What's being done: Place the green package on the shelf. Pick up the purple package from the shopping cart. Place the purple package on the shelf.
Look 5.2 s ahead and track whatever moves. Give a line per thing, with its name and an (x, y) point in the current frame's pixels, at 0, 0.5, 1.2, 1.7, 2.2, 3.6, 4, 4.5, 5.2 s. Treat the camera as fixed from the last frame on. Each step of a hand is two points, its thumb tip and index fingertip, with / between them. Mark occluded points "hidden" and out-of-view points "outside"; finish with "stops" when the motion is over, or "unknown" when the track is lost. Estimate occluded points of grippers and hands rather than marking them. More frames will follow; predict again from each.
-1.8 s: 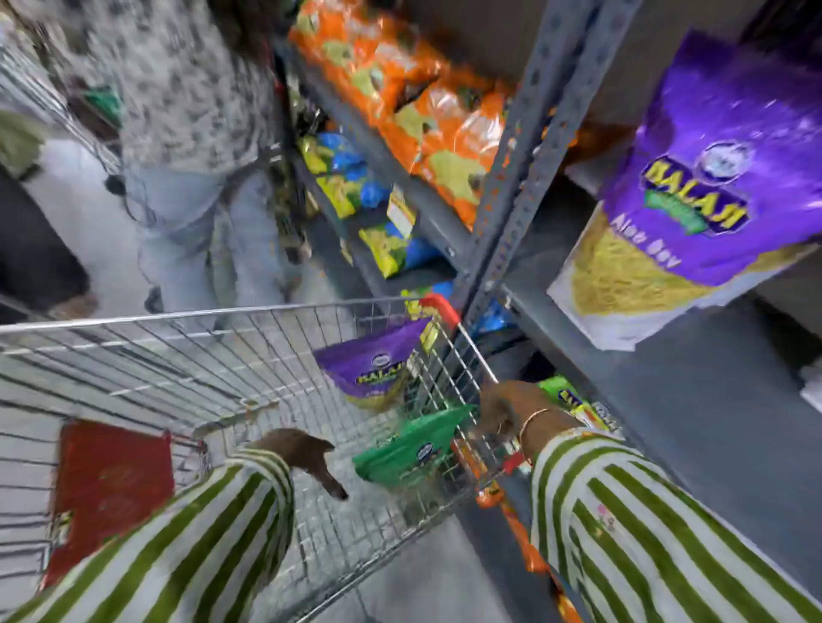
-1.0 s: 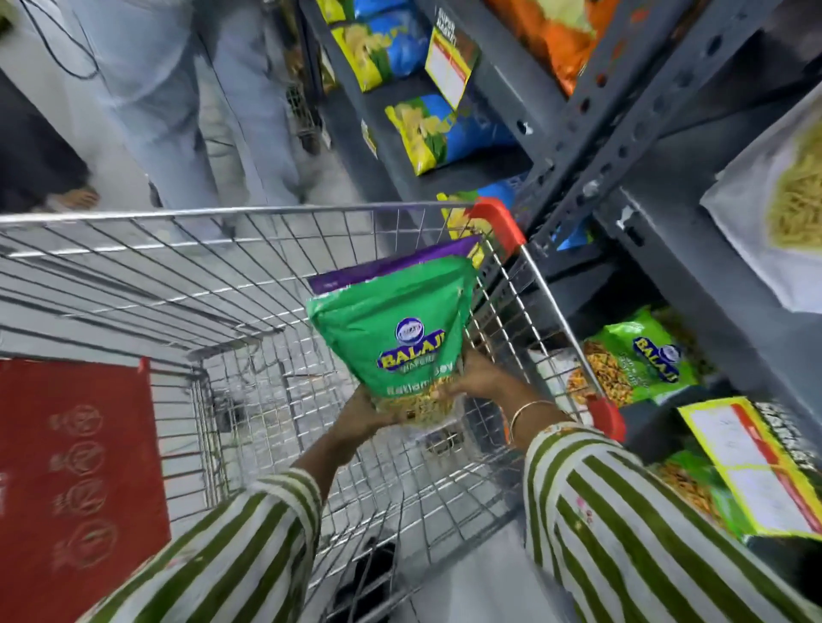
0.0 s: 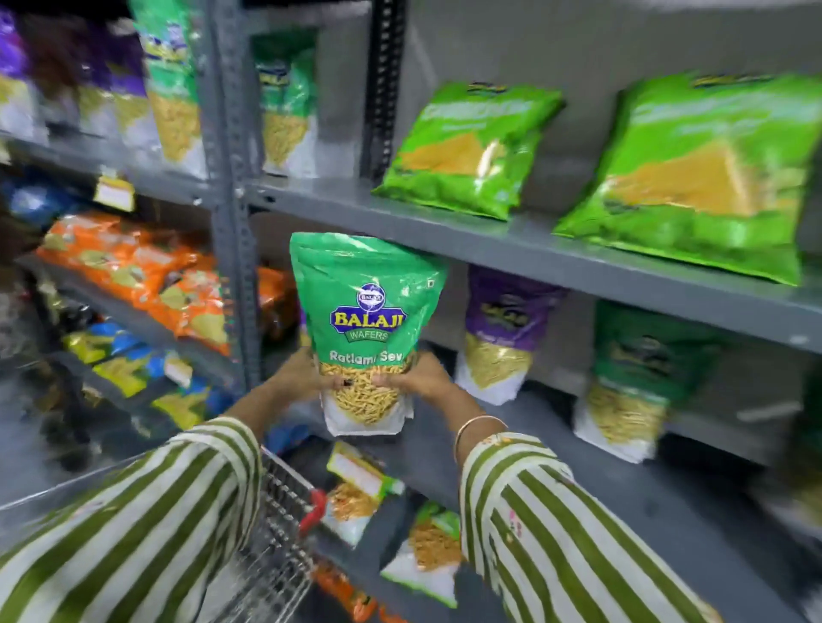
green Balaji Ratlami Sev pouch: (365, 331) (579, 397) (591, 409) stops
purple Balaji Aloo Sev pouch: (132, 475) (132, 475) (132, 475) (132, 475) (157, 505) (250, 358) (411, 354) (440, 358) (450, 369)
left hand: (357, 400)/(342, 374) (542, 442)/(532, 411) (542, 442)/(522, 410) (232, 455)/(222, 456) (131, 557)/(114, 550) (228, 405)/(229, 398) (392, 391)/(385, 382) (408, 402)/(402, 380) (423, 425)/(409, 400)
right hand: (368, 387)/(384, 361) (575, 449)/(589, 425) (580, 476)/(603, 482) (293, 421)/(304, 420) (208, 509)/(203, 499) (266, 413)/(281, 384) (420, 407)/(432, 386) (430, 410)/(459, 389) (438, 433)/(468, 415)

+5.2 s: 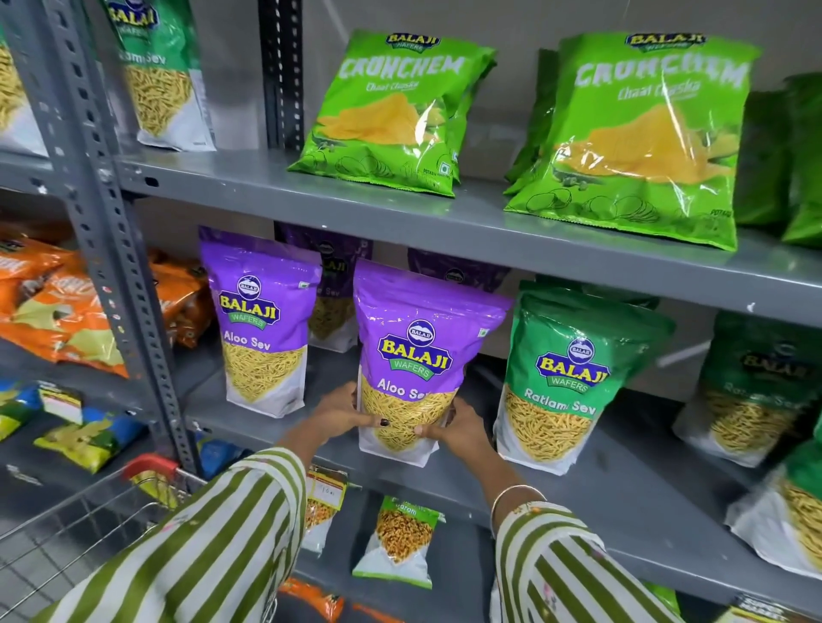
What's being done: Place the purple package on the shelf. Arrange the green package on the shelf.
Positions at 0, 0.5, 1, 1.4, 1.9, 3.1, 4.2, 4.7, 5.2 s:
green Balaji Ratlami Sev pouch: (569, 379) (569, 379) (579, 391) (612, 413) (598, 409) (558, 400) (575, 402) (595, 409) (602, 409)
green Balaji Ratlami Sev pouch: (790, 511) (790, 511) (790, 511) (790, 511) (790, 511) outside outside stops
left hand: (389, 425)/(368, 398) (430, 468)/(416, 472) (574, 460)/(538, 418) (575, 473)/(553, 437) (564, 465)/(542, 430) (807, 545)/(748, 502) (612, 492)/(545, 478) (557, 469)/(537, 440) (566, 473)/(539, 436)
right hand: (408, 432)/(433, 404) (512, 479)/(534, 480) (579, 459)/(587, 434) (644, 440)/(645, 414) (620, 442)/(622, 423) outside (730, 535)/(779, 564) (606, 487)/(609, 455) (609, 491)/(603, 459)

